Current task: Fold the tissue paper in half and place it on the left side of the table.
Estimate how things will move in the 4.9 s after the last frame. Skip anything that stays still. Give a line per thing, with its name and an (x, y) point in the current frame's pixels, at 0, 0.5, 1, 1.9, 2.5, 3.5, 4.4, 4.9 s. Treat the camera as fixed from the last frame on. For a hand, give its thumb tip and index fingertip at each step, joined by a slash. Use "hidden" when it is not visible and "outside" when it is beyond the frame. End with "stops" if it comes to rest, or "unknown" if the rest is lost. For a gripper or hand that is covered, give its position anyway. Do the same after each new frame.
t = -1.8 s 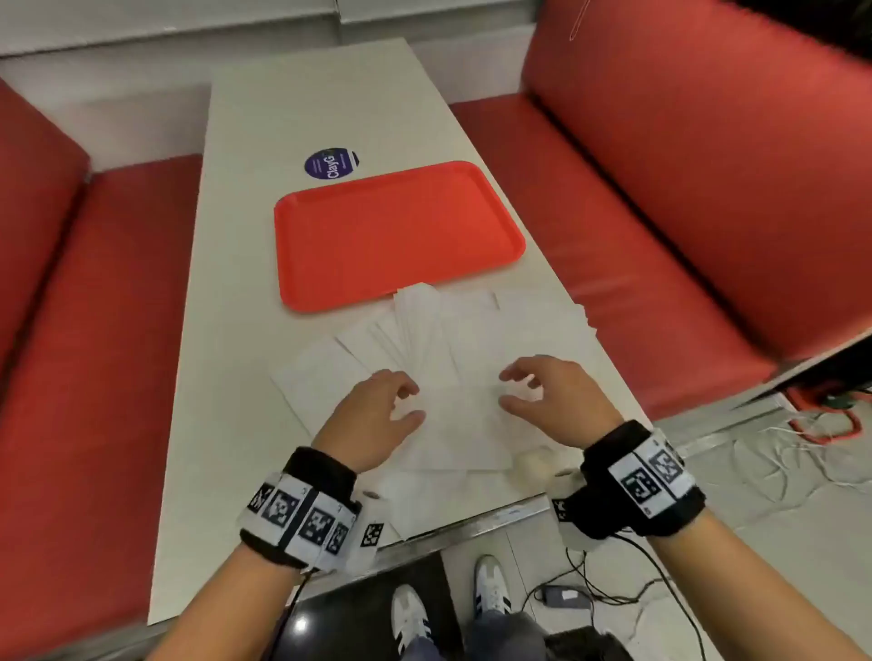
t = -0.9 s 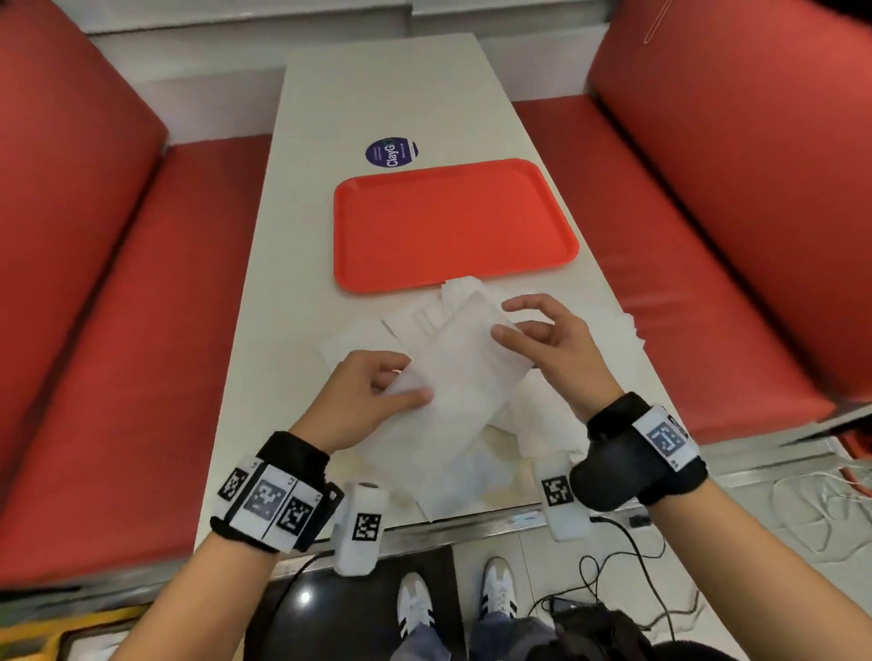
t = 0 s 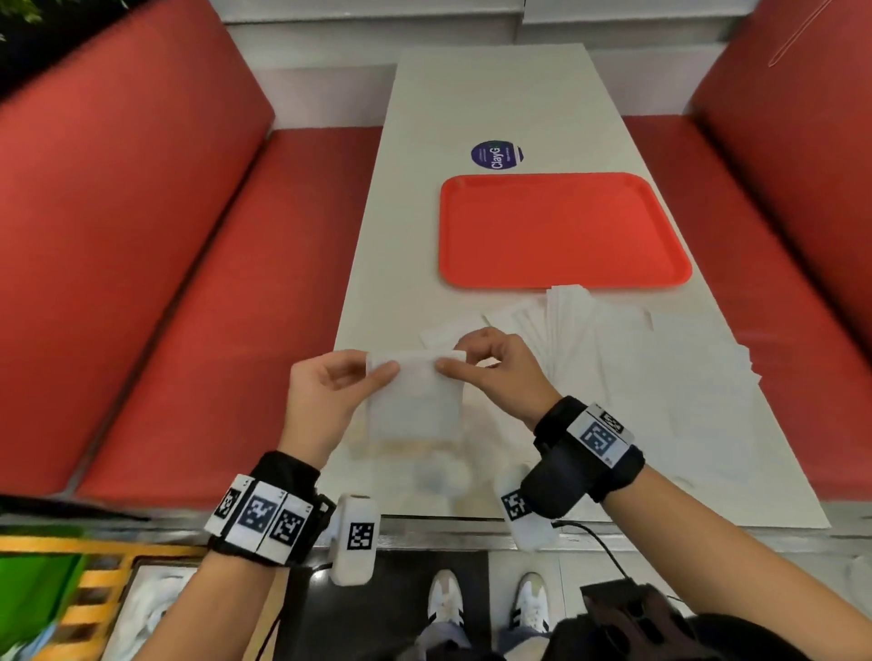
white tissue paper: (414, 395) (380, 449) (366, 462) (392, 440) (411, 424) hidden hidden hidden
white tissue paper: hidden hidden hidden (609, 384) (646, 378) (461, 390) (373, 444) (374, 437)
left hand: (393, 371)/(387, 365) (366, 443)/(370, 402) (339, 472)/(374, 410) (577, 381)/(583, 373) (650, 356)/(644, 327) (439, 364)/(433, 359) (363, 432)/(351, 422) (364, 429)/(356, 418)
right hand: (437, 363)/(452, 368) (394, 419)/(401, 404) (391, 466)/(384, 413) (604, 408)/(631, 382) (691, 362)/(699, 342) (488, 374)/(496, 373) (401, 439)/(401, 430) (406, 432)/(404, 418)

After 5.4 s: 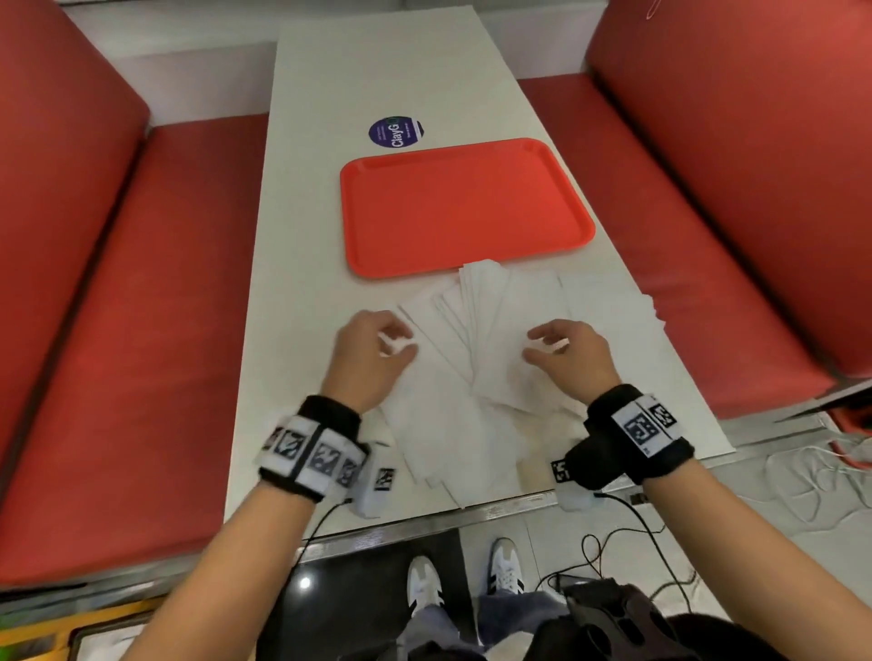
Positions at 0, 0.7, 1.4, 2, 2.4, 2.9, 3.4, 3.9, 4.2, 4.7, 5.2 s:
white tissue paper: (518, 341) (535, 340) (458, 336) (404, 350) (366, 356) (385, 404) (354, 398) (311, 475) (297, 445) (316, 449) (319, 433)
left hand: (414, 348)/(409, 338) (522, 333)/(503, 336) (423, 311)/(420, 313) (355, 318)/(345, 313) (329, 358)/(312, 325) (362, 365)/(342, 341) (316, 329)/(319, 333) (288, 465)/(274, 450) (276, 442)/(267, 422) (305, 452)/(323, 406) (322, 419)/(355, 370)
right hand: (523, 349)/(528, 338) (548, 360)/(549, 335) (487, 314)/(481, 314) (433, 310)/(441, 303) (396, 341)/(414, 315) (370, 346)/(376, 349) (387, 348)/(388, 349) (336, 449)/(364, 420) (341, 432)/(332, 423) (342, 430)/(333, 420) (500, 343)/(499, 341)

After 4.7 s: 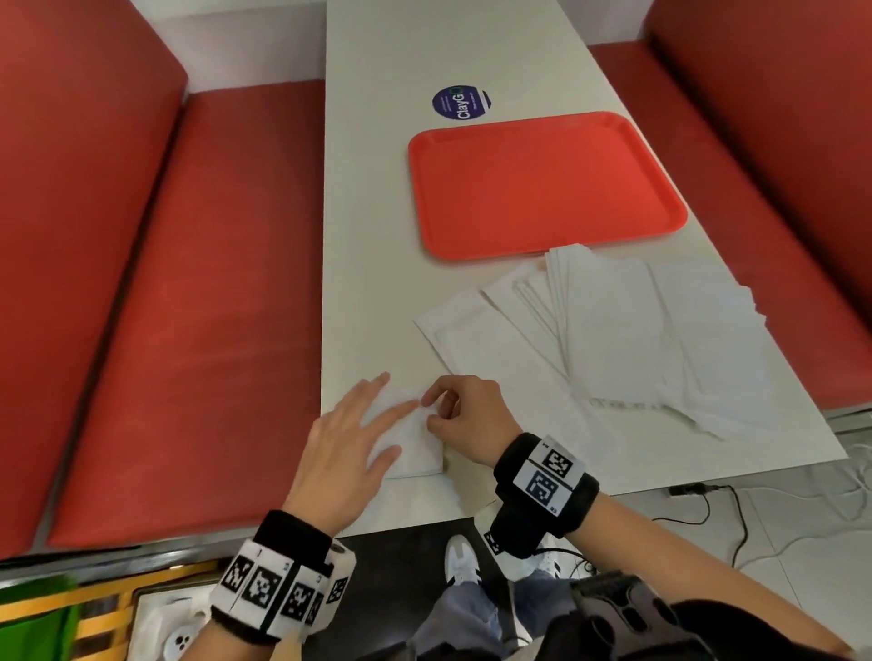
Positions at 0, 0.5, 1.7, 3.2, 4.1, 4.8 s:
white tissue paper: (411, 439) (414, 423) (401, 406) stops
white tissue paper: (613, 327) (613, 327) (620, 323) (661, 314) (653, 351) (635, 348)
left hand: (403, 442)/(421, 395) (417, 408)/(448, 359) (599, 332)/(581, 324) (661, 336)/(638, 319) (618, 313)/(617, 319) (540, 313)/(575, 320)
right hand: (436, 420)/(425, 409) (603, 336)/(602, 333) (640, 306)/(651, 304) (658, 314)/(650, 324) (685, 312)/(675, 322) (679, 310)/(668, 321)

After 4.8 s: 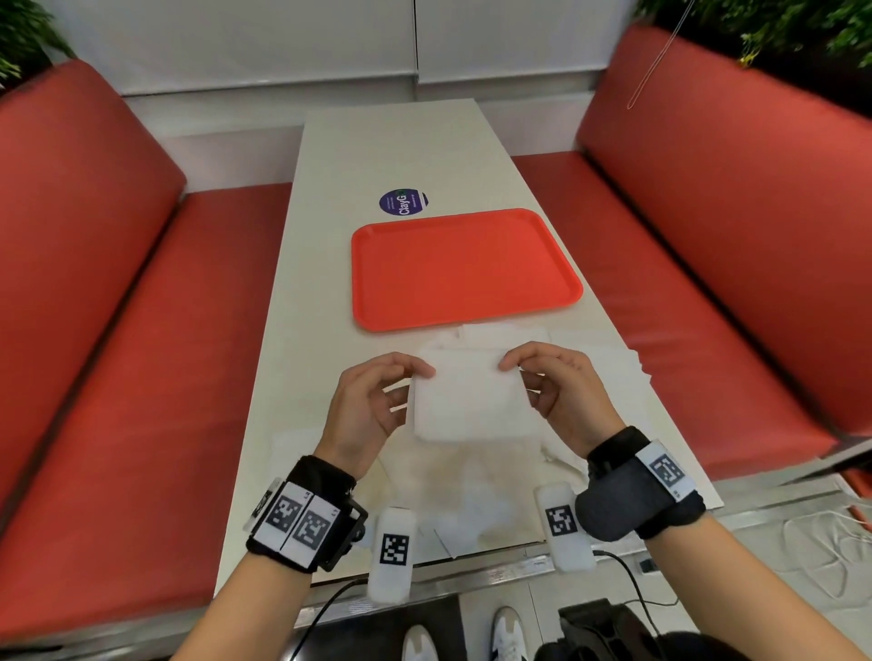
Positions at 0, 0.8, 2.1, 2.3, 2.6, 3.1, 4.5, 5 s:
white tissue paper: (470, 397) (473, 432) (258, 460) (271, 455) (281, 451) (296, 450) stops
white tissue paper: hidden hidden (492, 398) (492, 398) (492, 398) (497, 393) (455, 406) (453, 402)
left hand: (403, 370)/(427, 375) (451, 403)/(438, 356) (293, 476)/(283, 443) (301, 474)/(294, 442) (306, 466)/(302, 435) (501, 441)/(481, 408) (415, 379)/(423, 371) (409, 372)/(416, 384)
right hand: (524, 366)/(506, 375) (468, 380)/(461, 369) (327, 459)/(327, 440) (341, 452)/(330, 436) (338, 449)/(340, 430) (503, 438)/(511, 398) (481, 373)/(474, 363) (495, 357)/(483, 374)

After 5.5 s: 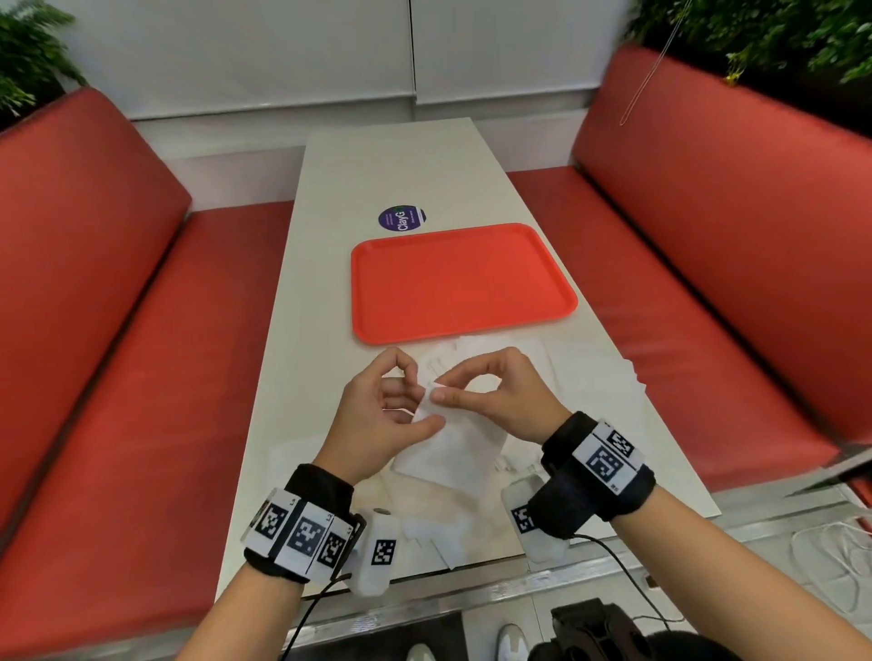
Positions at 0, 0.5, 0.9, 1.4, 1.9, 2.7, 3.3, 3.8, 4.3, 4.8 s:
white tissue paper: (452, 439) (438, 445) (373, 443) (331, 488) (298, 476) (300, 467) stops
white tissue paper: hidden hidden hidden hidden hidden (576, 385) (594, 384) (476, 356) (441, 375) (428, 414)
left hand: (441, 421)/(411, 389) (414, 375)/(415, 380) (330, 389)/(336, 395) (312, 491)/(298, 465) (275, 479)/(281, 465) (474, 420)/(475, 410) (532, 409)/(523, 406) (474, 379)/(485, 364) (411, 379)/(411, 363) (384, 378)/(393, 382)
right hand: (435, 392)/(440, 389) (422, 393)/(426, 388) (453, 366)/(458, 375) (361, 471)/(384, 463) (327, 464)/(326, 448) (545, 416)/(559, 393) (603, 396)/(599, 399) (513, 394)/(512, 376) (478, 365)/(472, 359) (482, 372)/(462, 380)

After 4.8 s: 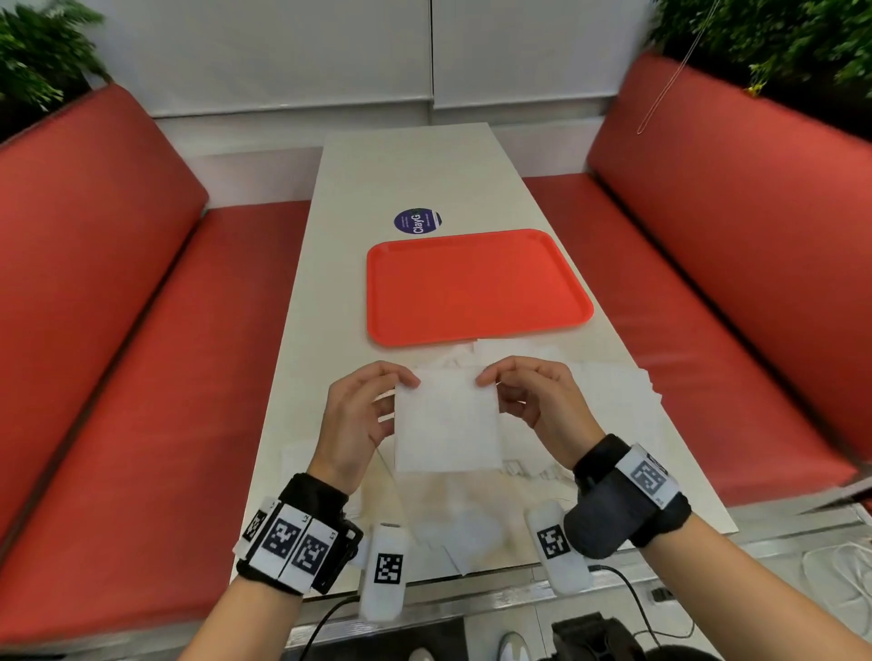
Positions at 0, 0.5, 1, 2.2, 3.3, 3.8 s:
white tissue paper: (447, 418) (426, 419) (344, 418) (317, 479) stops
white tissue paper: hidden hidden hidden (585, 421) (613, 417) (623, 396)
left hand: (404, 382)/(413, 386) (375, 366)/(389, 388) (323, 417)/(338, 410) (300, 479)/(295, 470) (537, 448)/(540, 418) (579, 371)/(576, 406)
right hand: (501, 378)/(482, 386) (456, 395)/(448, 373) (368, 400)/(362, 393) (338, 487)/(340, 460) (608, 472)/(611, 439) (619, 399)/(618, 402)

